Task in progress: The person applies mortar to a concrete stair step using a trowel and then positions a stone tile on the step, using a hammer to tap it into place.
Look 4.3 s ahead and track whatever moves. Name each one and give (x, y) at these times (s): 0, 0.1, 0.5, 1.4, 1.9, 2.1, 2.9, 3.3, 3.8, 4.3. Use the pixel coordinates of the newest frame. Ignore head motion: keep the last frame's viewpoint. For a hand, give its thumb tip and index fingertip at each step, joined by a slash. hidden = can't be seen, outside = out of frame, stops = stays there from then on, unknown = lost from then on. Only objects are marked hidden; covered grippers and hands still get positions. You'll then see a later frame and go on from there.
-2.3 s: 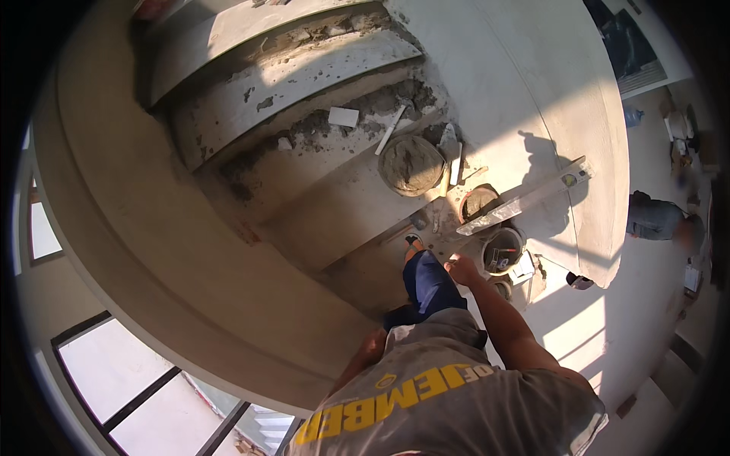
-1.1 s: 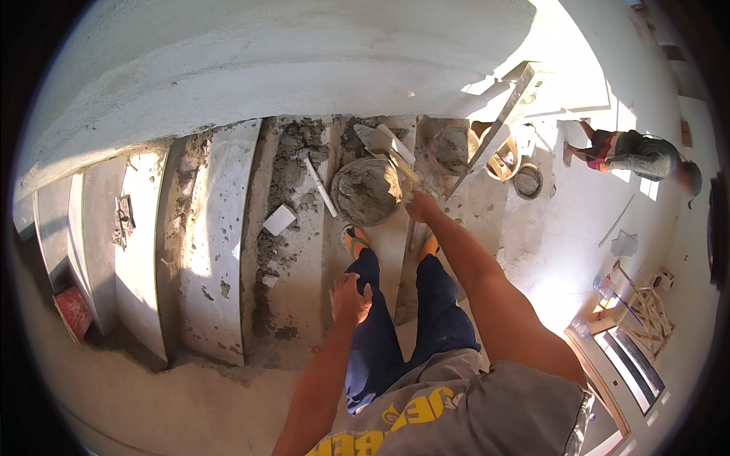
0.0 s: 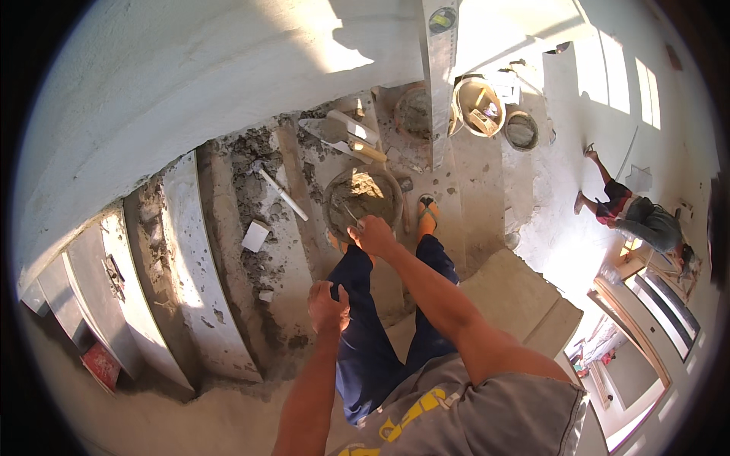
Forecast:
dark bucket of mortar with wire handle: (363, 203) (384, 209) (467, 213) (487, 168) stops
pointed trowel with wooden handle: (346, 139) (346, 139) (346, 139) (346, 139) (346, 139) (346, 139) (346, 139) (352, 134) (260, 207) (260, 207)
left hand: (340, 288)/(332, 287) (341, 284)/(332, 283) (333, 280)/(323, 277) (315, 281)/(309, 280) (395, 207)/(386, 208) (410, 200)/(402, 203) (347, 262)/(342, 259) (355, 278)/(352, 269) (354, 278)/(353, 268) (361, 275)/(360, 269)
right hand: (350, 230)/(363, 235) (373, 233)/(386, 240) (461, 220)/(467, 230) (485, 180)/(486, 184) (396, 200)/(402, 199) (407, 162)/(415, 163) (365, 147)/(373, 138) (369, 155)/(377, 141) (298, 236)/(298, 229) (378, 178)/(383, 162)

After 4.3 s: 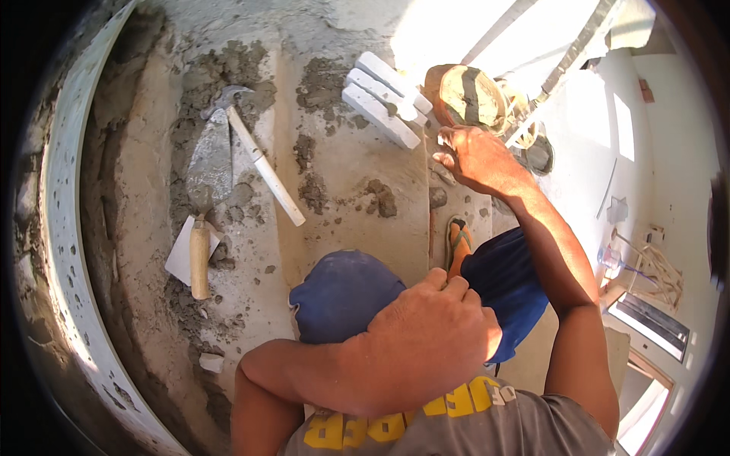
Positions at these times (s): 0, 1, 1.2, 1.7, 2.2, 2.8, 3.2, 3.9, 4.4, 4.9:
bunch of three white block pieces: (387, 99) (387, 99) (387, 99) (394, 126) (539, 199) (602, 150) (627, 133) hidden hidden hidden
claw hammer with pale handle: (261, 162) (261, 162) (261, 162) (261, 162) (261, 162) (261, 162) (261, 162) (261, 162) (261, 162) (385, 108)
left hand: (458, 340)/(454, 329) (458, 334)/(459, 315) (455, 335)/(457, 313) (444, 333)/(457, 308) (462, 302)/(465, 281) (476, 287)/(471, 270) (476, 304)/(475, 288) (222, 137)/(222, 135) (217, 193)/(214, 197) (342, 186)/(338, 187)
right hand: (440, 160)/(445, 138) (457, 237)/(458, 232) (433, 115)/(446, 110) (391, 169)/(397, 110) (529, 231)/(532, 189) (588, 159)/(606, 142) (446, 235)/(443, 201) (435, 221)/(443, 218) (293, 187)/(306, 187) (408, 154)/(413, 147)

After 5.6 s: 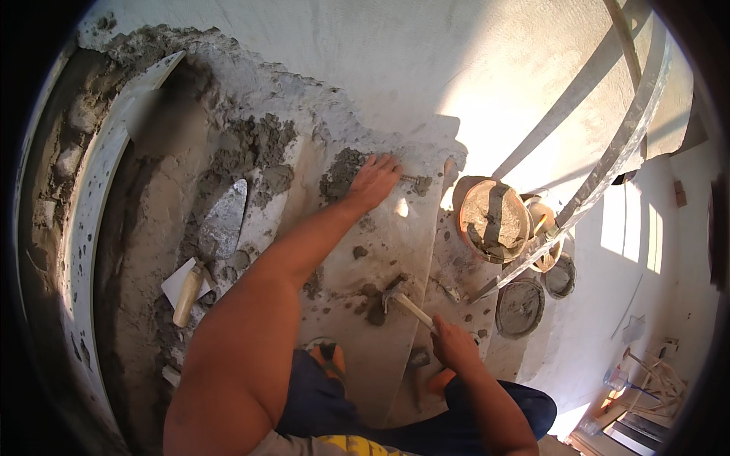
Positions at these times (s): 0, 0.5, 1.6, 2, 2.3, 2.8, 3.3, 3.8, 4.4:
pointed trowel with wooden handle: (213, 245) (213, 245) (213, 245) (213, 245) (213, 245) (213, 245) (219, 238) (271, 227) (293, 241)
claw hammer with pale handle: (417, 312) (413, 311) (415, 313) (417, 314) (421, 307) (390, 285) (358, 312) stops
thin metal rod chisel: (404, 177) (418, 208) (408, 212) (408, 211) (416, 190) (358, 220) stops
left hand: (387, 178)/(397, 169) (417, 217)/(426, 211) (426, 202)/(407, 210) (425, 200)/(407, 207) (418, 192)/(409, 193) (345, 220)/(336, 210) (220, 290)/(206, 286) (274, 291)/(277, 279) outside
right hand: (434, 336)/(439, 325) (422, 331)/(430, 322) (427, 329)/(438, 328) (427, 328)/(436, 324) (429, 321)/(439, 318) (400, 300)/(411, 298) (353, 308)/(365, 301) (279, 248)/(272, 252) (298, 245)/(290, 259)

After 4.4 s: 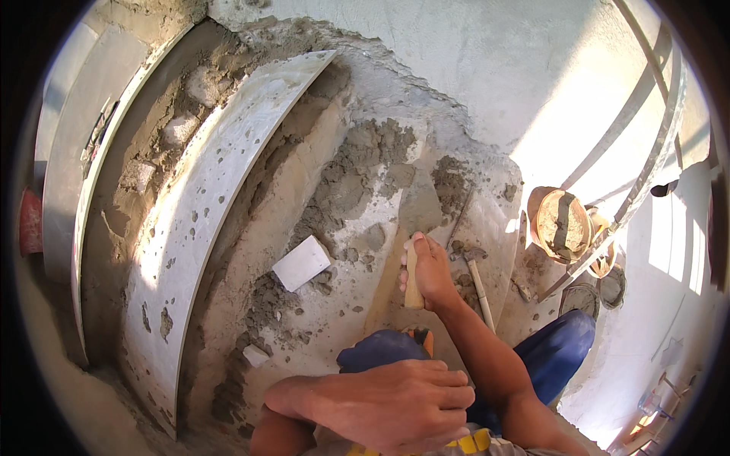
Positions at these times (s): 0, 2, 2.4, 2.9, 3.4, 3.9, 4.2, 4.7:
pointed trowel with wooden handle: (416, 228) (382, 205) (389, 225) (380, 209) (390, 178) (410, 255) (375, 240) (409, 224)
left hand: (458, 435)/(429, 423) outside/(384, 450) outside/(397, 445) outside/(417, 442) outside/(432, 442) outside/(445, 433) outside/(438, 439) outside/(425, 444)
right hand: (417, 233)/(405, 246) (361, 236)/(364, 236) (373, 240)/(369, 248) (374, 216)/(368, 223) (381, 208)/(395, 201) (415, 274)/(409, 282) (379, 247)/(373, 256) (409, 249)/(394, 239)

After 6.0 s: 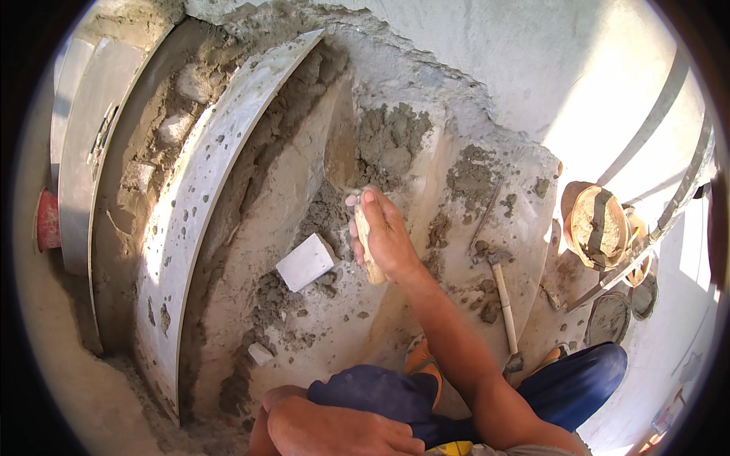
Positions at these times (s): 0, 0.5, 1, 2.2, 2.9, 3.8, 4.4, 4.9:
pointed trowel with wooden handle: (348, 177) (315, 142) (305, 191) (325, 245) (286, 171) (277, 209) (321, 144) (278, 304)
right hand: (367, 192)/(348, 205) (329, 155)/(328, 182) (325, 206)/(323, 226) (353, 272)/(364, 260) (316, 177)/(324, 159) (304, 218)/(317, 205) (350, 158)/(363, 143) (315, 312)/(308, 298)

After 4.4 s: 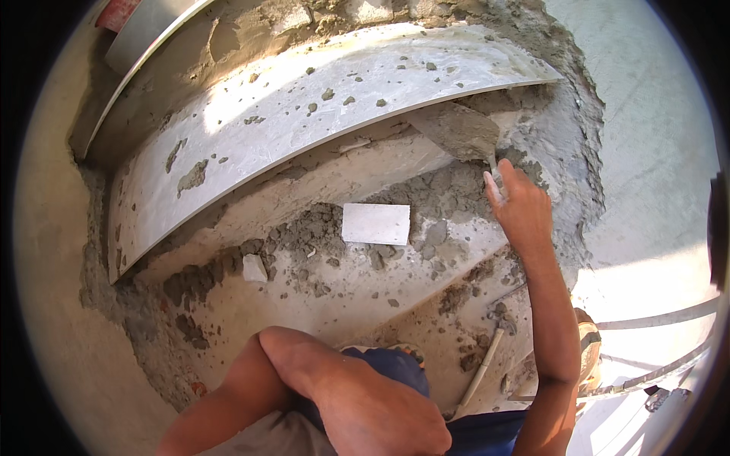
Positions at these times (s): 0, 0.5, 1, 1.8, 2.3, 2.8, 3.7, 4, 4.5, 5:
pointed trowel with wooden handle: (473, 146) (320, 243) (301, 198) (476, 230) (416, 244) (440, 148) (252, 276) (210, 251) (256, 223) (332, 234)
left hand: outside outside outside outside/(371, 447) outside/(395, 446) outside/(383, 439) outside outside outside outside
right hand: (487, 177)/(504, 175) (351, 274)/(355, 258) (322, 236)/(330, 215) (468, 264)/(473, 262) (418, 278)/(411, 275) (441, 172)/(413, 184) (285, 309)/(285, 285) (238, 280)/(238, 258) (276, 260)/(279, 236) (355, 283)/(361, 260)

